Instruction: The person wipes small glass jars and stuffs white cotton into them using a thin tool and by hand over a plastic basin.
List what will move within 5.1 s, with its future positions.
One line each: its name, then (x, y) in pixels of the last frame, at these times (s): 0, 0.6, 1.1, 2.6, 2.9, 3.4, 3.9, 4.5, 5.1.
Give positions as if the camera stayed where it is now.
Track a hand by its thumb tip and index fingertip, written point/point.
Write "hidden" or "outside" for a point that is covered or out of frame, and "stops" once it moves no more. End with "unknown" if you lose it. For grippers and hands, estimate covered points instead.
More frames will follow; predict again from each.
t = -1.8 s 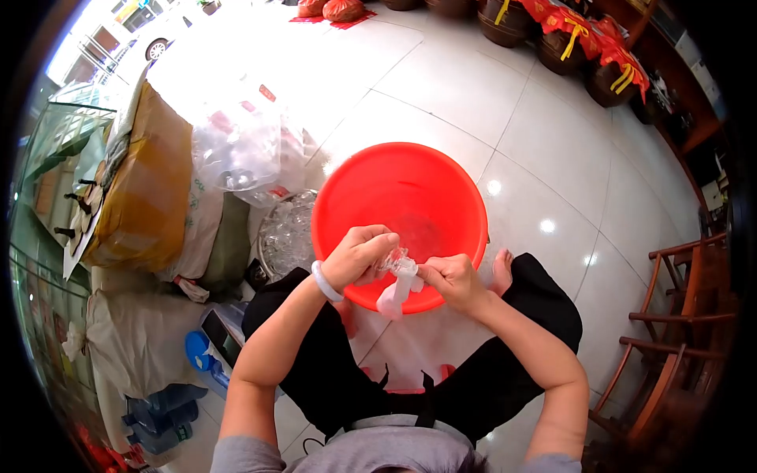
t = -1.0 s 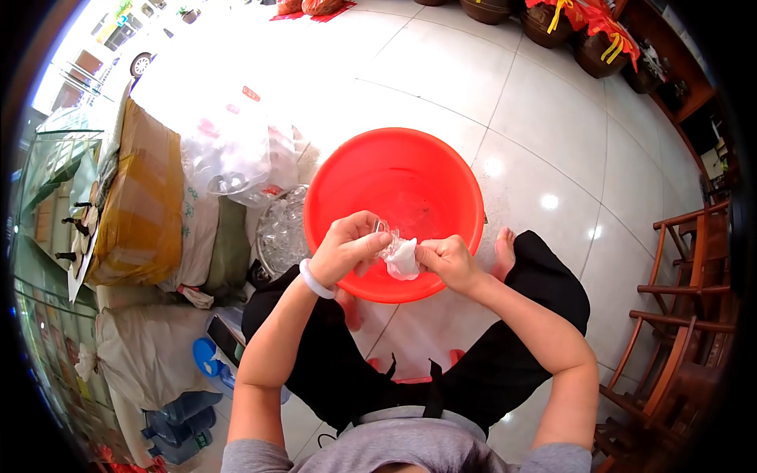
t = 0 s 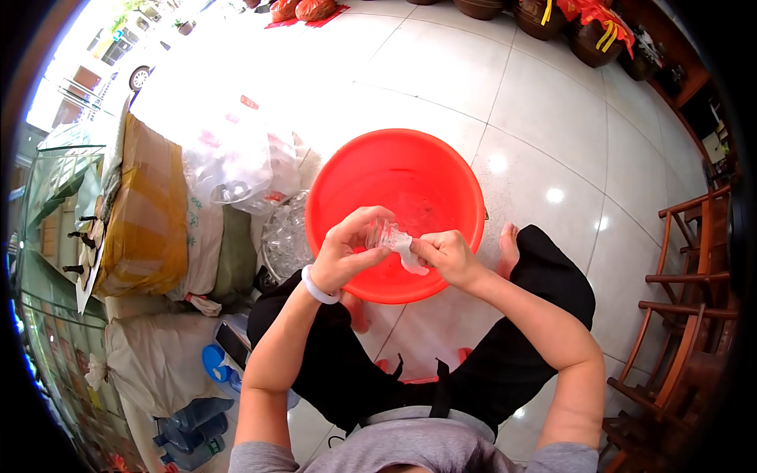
small clear glass jar: (383, 235) (379, 240) (375, 244) (371, 247) (371, 248) (373, 253) stops
white cotton wipe: (408, 252) (402, 258) (399, 263) (396, 264) (396, 265) (395, 270) (392, 270) stops
left hand: (386, 252)/(391, 215) (383, 258)/(386, 222) (382, 259)/(384, 230) (385, 253)/(378, 234) (385, 254)/(378, 234) (386, 259)/(375, 239) (383, 259)/(372, 239) stops
right hand: (411, 241)/(419, 263) (407, 248)/(415, 262) (405, 253)/(413, 266) (402, 260)/(409, 271) (401, 260)/(409, 271) (397, 265)/(406, 276) (395, 265)/(405, 276) (394, 269)/(402, 279) (392, 270)/(400, 281)

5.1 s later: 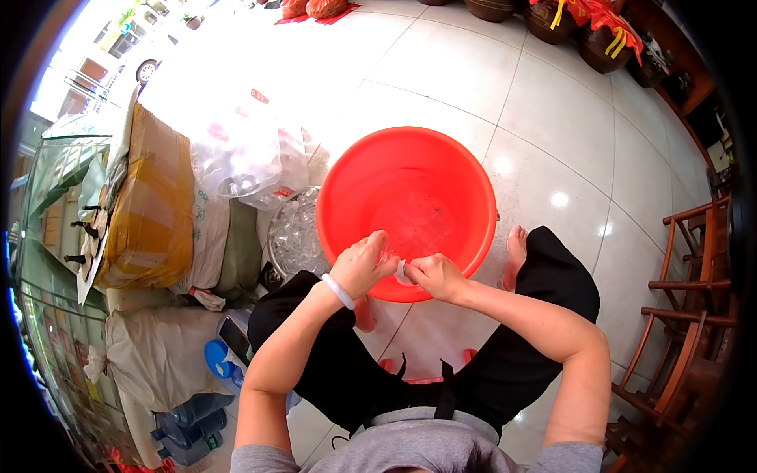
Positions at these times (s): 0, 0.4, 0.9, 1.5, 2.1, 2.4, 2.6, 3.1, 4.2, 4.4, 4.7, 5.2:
left hand: (393, 261)/(383, 241) (394, 262)/(382, 241) (398, 266)/(381, 245) (397, 266)/(379, 246) (397, 267)/(379, 249) (398, 270)/(377, 251) (396, 270)/(376, 253) (390, 271)/(371, 254) (403, 259)/(388, 238) stops

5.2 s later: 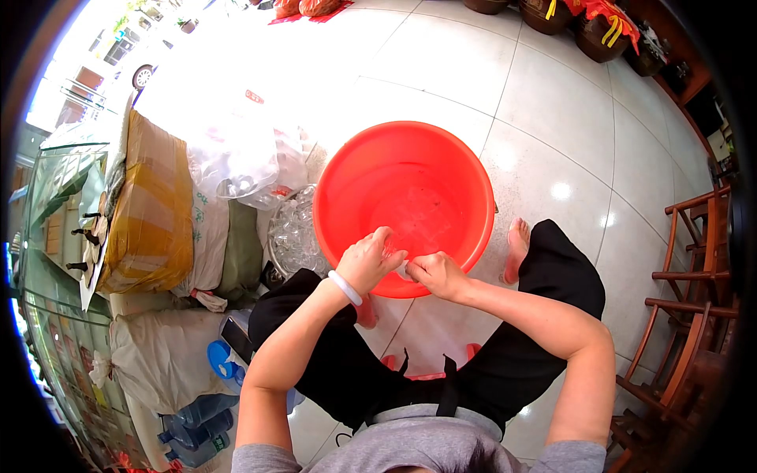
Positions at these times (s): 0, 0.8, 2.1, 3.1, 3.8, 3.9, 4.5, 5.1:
small clear glass jar: (389, 251) (389, 256) hidden (383, 262) stops
white cotton wipe: (403, 271) (402, 276) (395, 279) stops
right hand: (408, 266)/(412, 277) (406, 272)/(410, 281) (398, 274)/(403, 284) stops

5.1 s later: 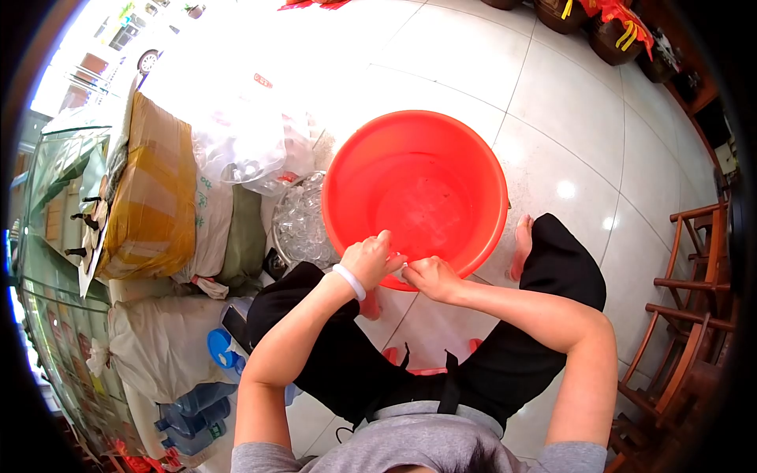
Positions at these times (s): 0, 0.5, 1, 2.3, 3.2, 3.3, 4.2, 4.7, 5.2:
small clear glass jar: (392, 257) (390, 236) (398, 233) (459, 230) (402, 229) (394, 233) (370, 220) (382, 217) (384, 222)
white cotton wipe: (401, 273) (407, 256) (415, 246) (468, 248) (419, 244) (412, 247) (390, 242) (401, 238) (401, 242)
left hand: (402, 260)/(384, 244) (405, 230)/(395, 226) (398, 212)/(406, 217) (462, 200)/(461, 227) (400, 222)/(412, 211) (391, 221)/(405, 218) (368, 223)/(374, 197) (374, 227)/(386, 203) (385, 227)/(388, 210)
right hand: (405, 271)/(409, 280) (414, 251)/(418, 264) (425, 241)/(427, 257) (480, 249)/(489, 257) (431, 244)/(432, 260) (424, 249)/(426, 261) (401, 239)/(405, 257) (413, 237)/(417, 256) (412, 245)/(413, 258)

